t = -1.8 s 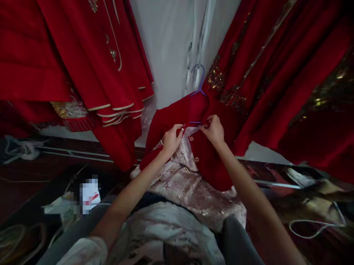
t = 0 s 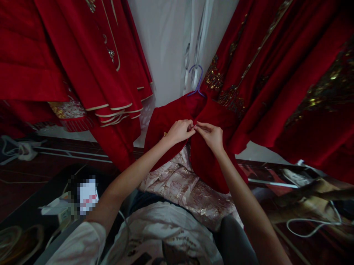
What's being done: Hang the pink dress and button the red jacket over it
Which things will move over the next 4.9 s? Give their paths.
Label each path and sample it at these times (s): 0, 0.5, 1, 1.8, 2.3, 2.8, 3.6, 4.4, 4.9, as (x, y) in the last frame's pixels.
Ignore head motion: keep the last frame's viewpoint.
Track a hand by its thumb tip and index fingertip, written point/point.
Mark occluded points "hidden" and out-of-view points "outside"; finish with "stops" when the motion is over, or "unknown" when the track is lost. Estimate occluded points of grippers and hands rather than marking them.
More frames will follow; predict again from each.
left hand: (194, 130)/(193, 130) (193, 130)/(194, 131) (190, 136)/(192, 131) (173, 133)/(178, 133) (178, 141)/(177, 136) (169, 136)/(164, 131) (171, 135)/(170, 132) (156, 153)/(161, 146) (164, 157)/(161, 154)
right hand: (196, 127)/(196, 122) (195, 129)/(196, 123) (194, 145)/(199, 132) (190, 141)/(192, 139) (180, 147)/(185, 142) (186, 142)/(190, 136) (174, 133)/(173, 131) (187, 153)/(189, 150) (183, 154)/(186, 151)

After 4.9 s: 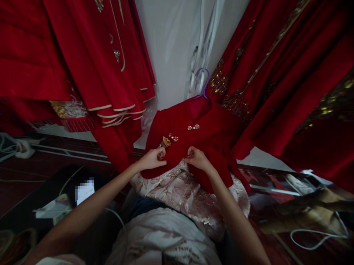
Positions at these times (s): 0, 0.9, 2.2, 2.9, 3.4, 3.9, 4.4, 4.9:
left hand: (167, 162)/(163, 158) (177, 166)/(179, 166) (179, 161)/(180, 159) (181, 161)/(180, 158) (181, 161)/(181, 159) (171, 156)/(172, 155) (182, 163)/(180, 161) (179, 152)/(178, 152)
right hand: (186, 159)/(189, 155) (185, 165)/(183, 159) (185, 159)/(186, 154) (183, 159)/(184, 154) (184, 157)/(183, 152) (200, 161)/(197, 155) (193, 166)/(188, 162) (199, 163)/(195, 158)

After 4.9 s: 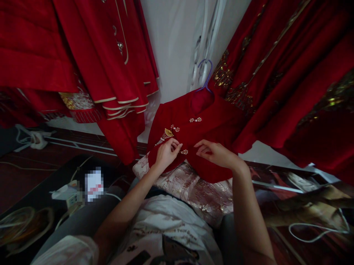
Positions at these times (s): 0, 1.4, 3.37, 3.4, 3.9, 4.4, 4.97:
red jacket with floral clasps: (194, 132) (197, 132) (205, 108) (205, 108) (169, 129) stops
pink brocade dress: (189, 189) (189, 189) (189, 189) (189, 189) (197, 168) (196, 168) (198, 171)
left hand: (180, 144)/(179, 144) (200, 120)/(197, 119) (182, 112)/(176, 109) (182, 112)/(176, 109) (177, 111)/(174, 110) (158, 110)/(160, 115) (201, 129)/(198, 130)
right hand: (199, 153)/(195, 149) (203, 152)/(201, 148) (242, 104)/(245, 110) (244, 104)/(247, 110) (241, 106)/(240, 113) (246, 129)/(244, 130) (238, 126)/(236, 126)

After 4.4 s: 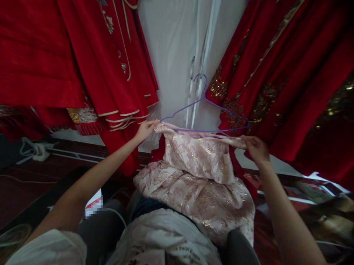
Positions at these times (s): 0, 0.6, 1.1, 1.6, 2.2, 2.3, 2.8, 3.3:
left hand: (158, 121)/(160, 125) (200, 139)/(197, 139) (197, 148)/(195, 147) (197, 148)/(195, 148) (177, 126)/(177, 127) (162, 122)/(162, 123) (152, 125)/(153, 129) (171, 112)/(170, 117)
right hand: (244, 137)/(243, 139) (235, 135)/(233, 135) unknown

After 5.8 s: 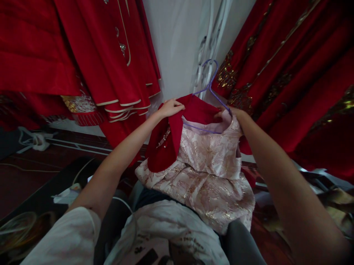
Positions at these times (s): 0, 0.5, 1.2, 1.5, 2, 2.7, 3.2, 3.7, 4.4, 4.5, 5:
red jacket with floral clasps: (185, 116) (191, 114) (199, 117) (199, 118) (202, 118) (205, 119) (206, 135) (207, 137) stops
left hand: (183, 107)/(183, 113) (185, 110)/(182, 114) (185, 112)/(183, 116) (185, 112)/(182, 116) (186, 114)/(183, 118) (187, 123)/(185, 116) (197, 126)/(198, 120) (199, 126)/(199, 124) (204, 127)/(203, 125) stops

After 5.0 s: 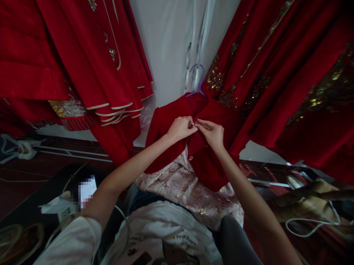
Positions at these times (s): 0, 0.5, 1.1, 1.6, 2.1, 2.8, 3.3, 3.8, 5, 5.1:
left hand: (196, 127)/(193, 127) (195, 126)/(192, 125) (195, 128)/(194, 128) (191, 127)/(190, 126) (171, 137)/(169, 133) (171, 135)/(171, 132) (172, 133)/(173, 133) (170, 133)/(172, 131) (163, 144)/(163, 140) (164, 149)/(161, 144)
right hand: (197, 125)/(197, 120) (198, 126)/(198, 120) (197, 127)/(198, 121) (196, 128)/(199, 122) (206, 136)/(209, 131) (173, 136)/(179, 130) (177, 137)/(179, 133) (175, 134)/(178, 130) (186, 142)/(186, 141) (187, 150)/(188, 148)

